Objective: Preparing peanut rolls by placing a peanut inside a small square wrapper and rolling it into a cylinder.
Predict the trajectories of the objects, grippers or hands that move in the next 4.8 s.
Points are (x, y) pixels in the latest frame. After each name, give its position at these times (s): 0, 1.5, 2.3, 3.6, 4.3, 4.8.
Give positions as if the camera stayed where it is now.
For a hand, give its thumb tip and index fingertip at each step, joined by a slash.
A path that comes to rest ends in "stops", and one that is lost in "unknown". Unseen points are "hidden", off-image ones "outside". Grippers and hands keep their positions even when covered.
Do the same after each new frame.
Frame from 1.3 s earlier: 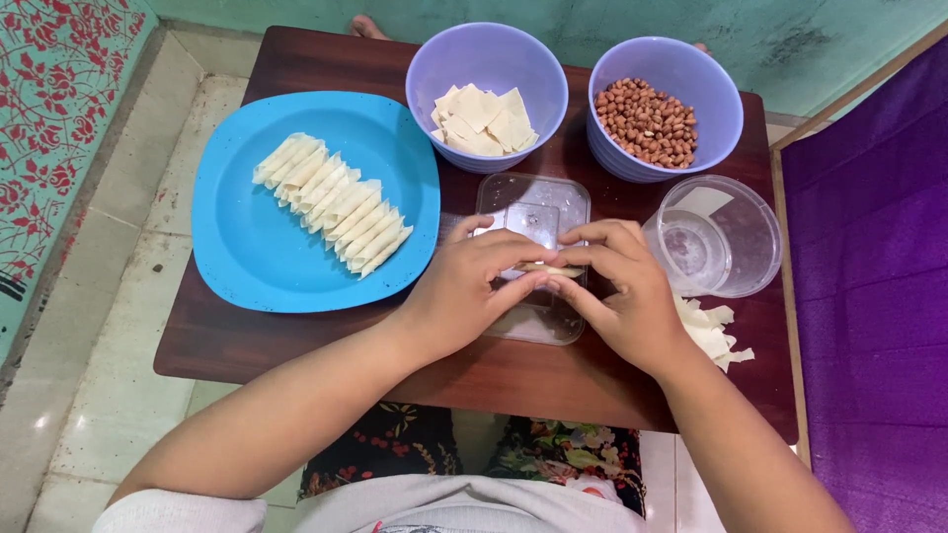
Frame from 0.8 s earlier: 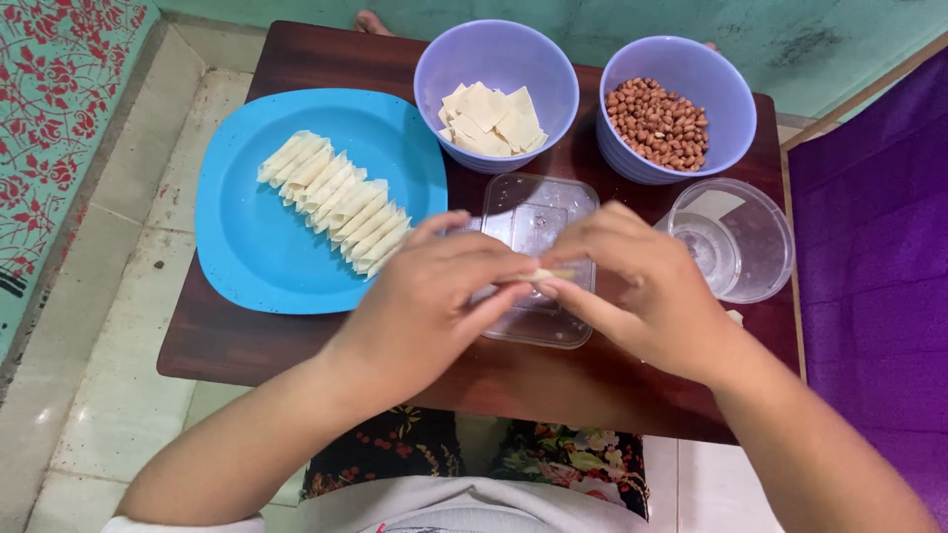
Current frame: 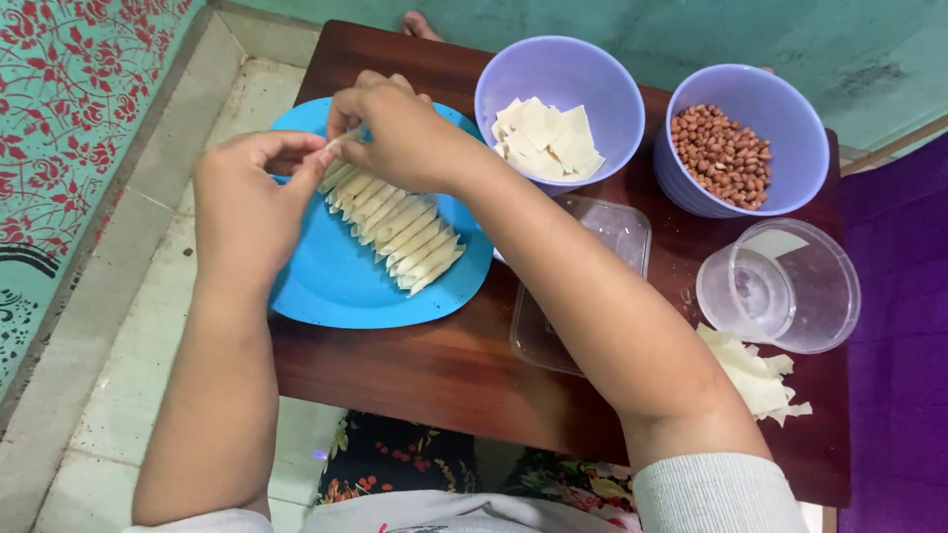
rolled peanut wrapper: (332, 147) (347, 162) stops
purple bowl of wrappers: (558, 114) (558, 114) (568, 147) (562, 145) stops
bunch of square wrappers: (545, 141) (545, 141) (556, 149) (559, 161) (555, 164) (545, 159)
left hand: (327, 162)/(318, 149) (330, 155)/(330, 142) (527, 198)/(547, 145) (527, 174)/(548, 140) (559, 124)/(607, 76) (499, 128)/(503, 126)
right hand: (340, 158)/(343, 144) (403, 168)/(383, 150) (564, 261)/(550, 219) (571, 259)/(551, 219) stops

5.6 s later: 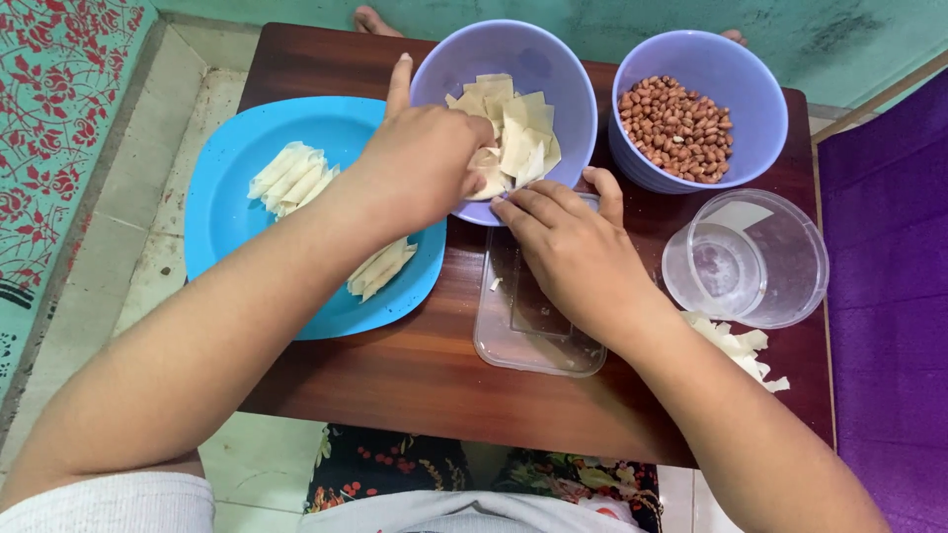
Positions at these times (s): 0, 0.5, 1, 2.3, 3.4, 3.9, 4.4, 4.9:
purple bowl of wrappers: (504, 121) (502, 117) (506, 113) (505, 108) (519, 119) (523, 118) (524, 96) (512, 111)
bunch of square wrappers: (501, 145) (494, 159) (497, 142) (507, 139) (526, 137) (523, 136) (511, 128) (505, 138)
left hand: (469, 177)/(478, 152) (481, 193)/(500, 162) (474, 134)/(501, 107) (495, 158)/(536, 78) (493, 164)/(489, 105) (475, 141)/(484, 130) (479, 87)/(475, 87) (479, 116)/(496, 101)
right hand: (517, 239)/(501, 201) (511, 201)/(500, 148) (530, 149)/(526, 156) (519, 176)/(512, 153) (559, 144)/(562, 144) (558, 149)/(556, 122) (544, 163)/(530, 128) (535, 184)/(525, 157)

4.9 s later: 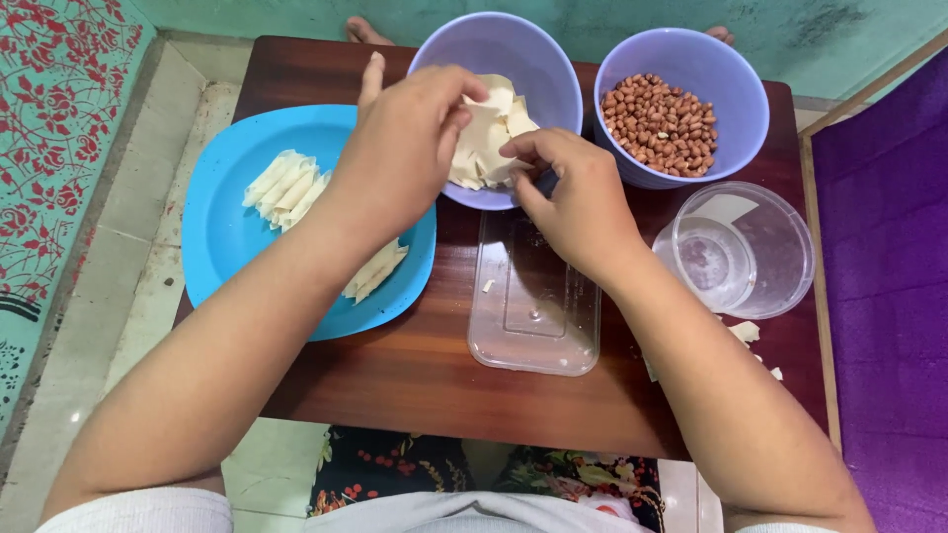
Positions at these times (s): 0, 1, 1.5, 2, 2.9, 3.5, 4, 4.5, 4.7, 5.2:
purple bowl of wrappers: (495, 110) (484, 120) (487, 109) (481, 95) stops
small square wrapper: hidden hidden hidden (477, 104) (543, 285) (547, 284) (544, 283) (545, 275) (547, 280) (539, 286)
left hand: (462, 116)/(478, 100) (439, 118)/(449, 106) (466, 106)/(486, 84) (464, 99)/(493, 62) (533, 303)/(553, 235) (540, 293)/(544, 271) (529, 289)/(537, 279) (537, 297)/(538, 290) (547, 304)/(548, 294) (636, 111)/(635, 121)
right hand: (521, 181)/(510, 154) (501, 199)/(491, 152) (504, 183)/(496, 137) (507, 148)/(512, 68) (556, 295)/(553, 240) (572, 291)/(556, 266) (568, 304)/(555, 274) (561, 312)/(549, 298) (604, 306)/(582, 286) (711, 159)/(692, 145)

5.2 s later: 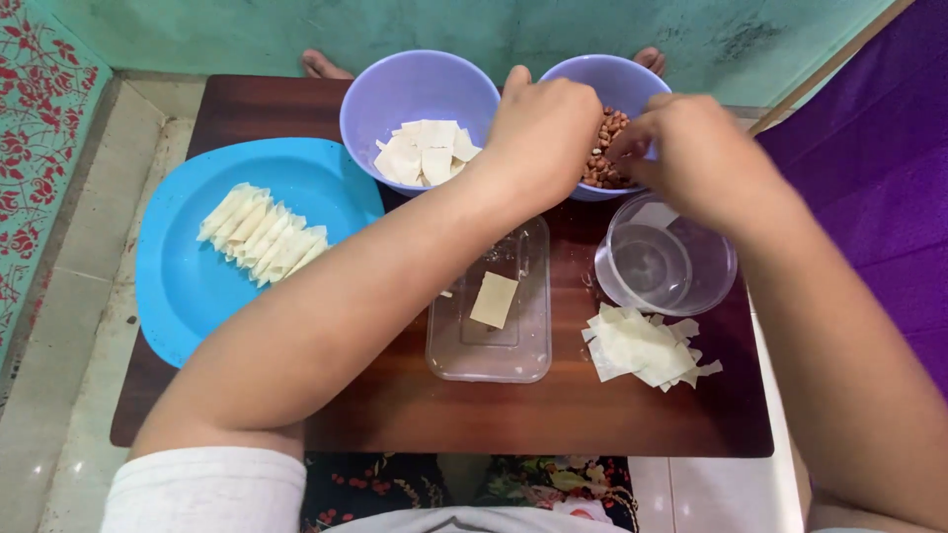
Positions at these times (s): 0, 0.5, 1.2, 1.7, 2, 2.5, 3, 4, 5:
left hand: (569, 134)/(568, 143) (572, 138)/(566, 151) (594, 153)/(584, 148) (475, 320)/(478, 293) (477, 320)/(482, 301) (482, 322)/(489, 304) (486, 313)/(487, 309) (487, 339)/(491, 313) (489, 332)/(491, 310)
right hand: (637, 175)/(619, 163) (619, 170)/(609, 161) (621, 147)/(624, 134) (511, 327)/(494, 319) (510, 327)/(494, 317) (507, 328)/(494, 319) (513, 330)/(504, 317) (501, 333)/(516, 327) (504, 317)/(512, 316)

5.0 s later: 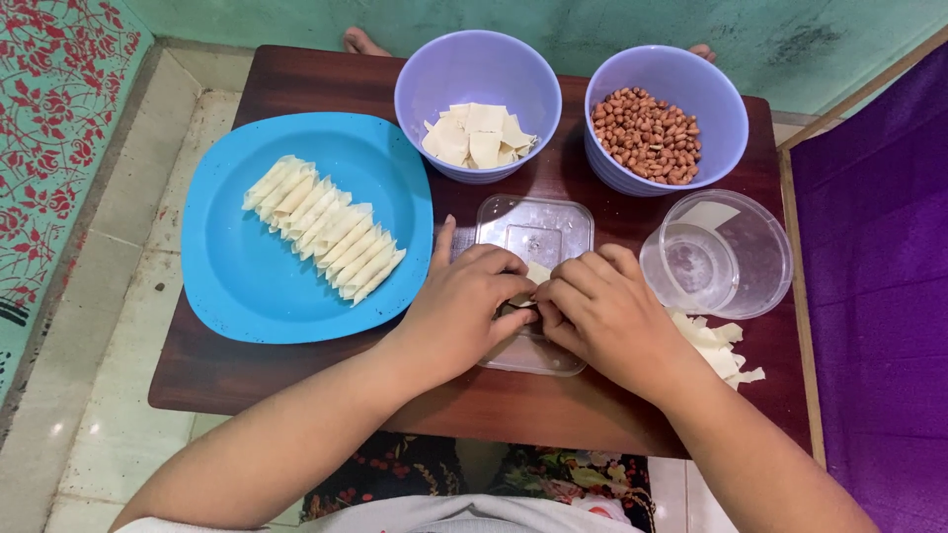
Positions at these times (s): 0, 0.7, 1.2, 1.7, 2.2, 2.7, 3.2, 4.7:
left hand: (526, 316)/(529, 293) (531, 303)/(524, 292) (531, 300)/(522, 298) (529, 298)/(519, 296) (532, 307)/(523, 296) (527, 305)/(525, 297) (528, 302)/(523, 295) (532, 296)/(520, 289)
right hand: (545, 301)/(555, 301) (546, 305)/(539, 288) (544, 306)/(539, 295) (547, 300)/(539, 294) (546, 303)/(542, 297) (544, 311)/(544, 297) (542, 311)/(545, 299) (542, 304)/(543, 291)

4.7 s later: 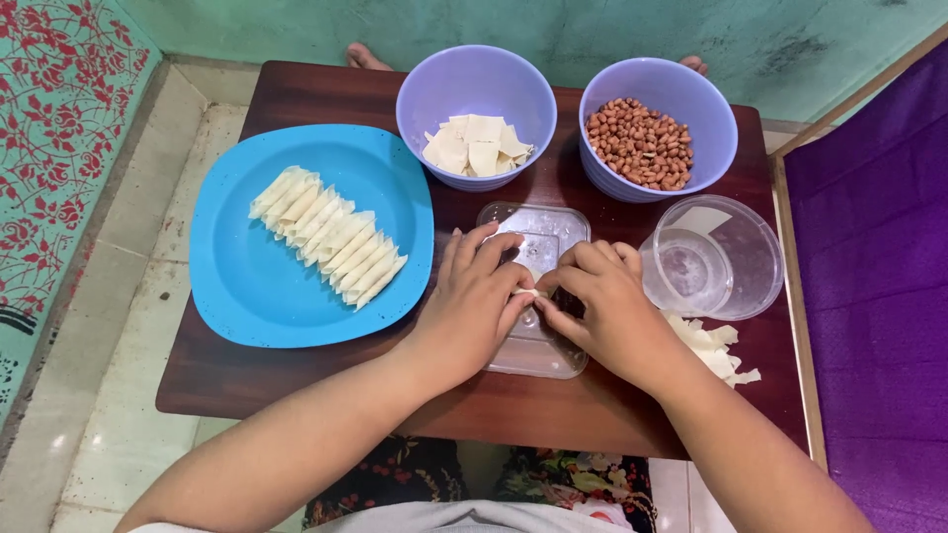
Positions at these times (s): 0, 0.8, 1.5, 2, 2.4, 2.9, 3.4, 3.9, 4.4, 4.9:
small square wrapper: (530, 293) (537, 285) (539, 286) (540, 292) (539, 291) (536, 292) (536, 286) (537, 280) (536, 276) (540, 272)
left hand: (533, 299)/(521, 291) (529, 299)/(523, 289) (532, 300)/(526, 295) (532, 297)/(532, 293) (529, 297)/(529, 293) (531, 292)/(527, 289) (531, 283)/(529, 281) (532, 282)/(527, 281) (532, 278)/(528, 276) (534, 274)/(527, 270)
right hand: (543, 306)/(544, 294) (661, 264)/(641, 251) (691, 247)/(656, 207) (573, 292)/(544, 288) (571, 296)/(540, 280) (549, 305)/(541, 288) (544, 294)/(544, 285) (543, 293)/(542, 280) (546, 288)/(541, 276) (544, 286)/(540, 270)

